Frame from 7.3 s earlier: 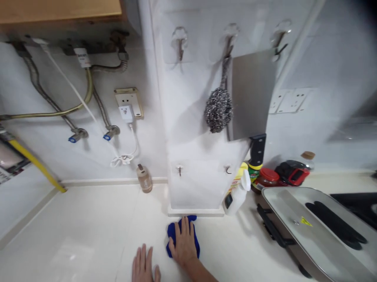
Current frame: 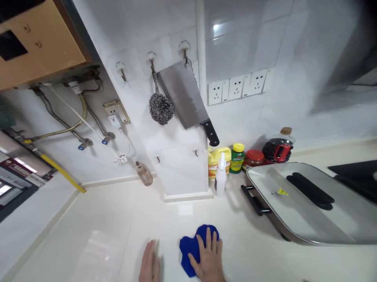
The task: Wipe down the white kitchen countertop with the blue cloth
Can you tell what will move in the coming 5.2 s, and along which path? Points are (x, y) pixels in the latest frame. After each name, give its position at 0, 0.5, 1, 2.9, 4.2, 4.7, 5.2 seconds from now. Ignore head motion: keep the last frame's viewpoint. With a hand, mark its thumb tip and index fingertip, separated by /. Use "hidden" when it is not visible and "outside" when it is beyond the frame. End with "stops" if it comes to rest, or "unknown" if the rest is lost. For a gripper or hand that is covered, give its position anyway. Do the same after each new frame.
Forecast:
blue cloth: (198, 249) (237, 253) (231, 237) (170, 202) (160, 190) (186, 246) (195, 263)
left hand: (155, 258)/(154, 241) (121, 235)/(119, 225) (126, 222)/(123, 213) (127, 221)/(124, 214) (128, 225)/(124, 217) (123, 224)/(122, 216) (188, 274)/(191, 250)
right hand: (190, 253)/(197, 235) (233, 253)/(241, 244) (218, 231)/(234, 230) (166, 202)/(174, 198) (159, 195)/(160, 188) (184, 253)/(188, 239) (198, 262)/(206, 249)

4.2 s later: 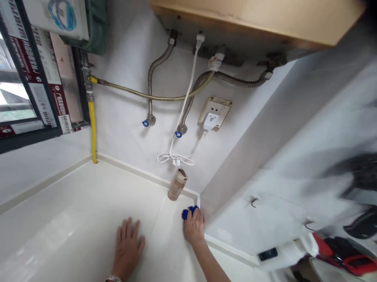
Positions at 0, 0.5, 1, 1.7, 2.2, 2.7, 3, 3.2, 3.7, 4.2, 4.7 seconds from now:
blue cloth: (190, 213) outside outside outside outside outside outside outside outside outside outside
left hand: (140, 238)/(138, 223) (140, 236)/(137, 221) outside outside outside outside outside outside unknown
right hand: (189, 219)/(191, 210) outside outside outside outside outside outside outside outside outside outside

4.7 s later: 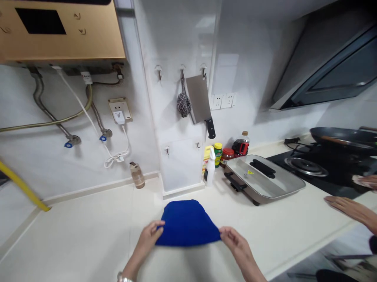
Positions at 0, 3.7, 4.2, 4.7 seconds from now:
blue cloth: (187, 224) (224, 184) (225, 213) (214, 207)
right hand: (221, 234)/(220, 234) (217, 178)/(218, 173) (215, 206)/(213, 197) (203, 201)/(206, 194)

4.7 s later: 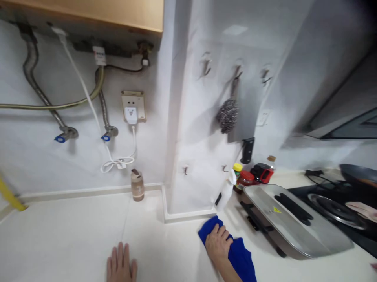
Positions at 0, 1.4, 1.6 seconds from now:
blue cloth: (227, 248) (155, 215) (155, 220)
right hand: (212, 236)/(217, 226) (152, 205)/(155, 196) (151, 210)/(154, 201)

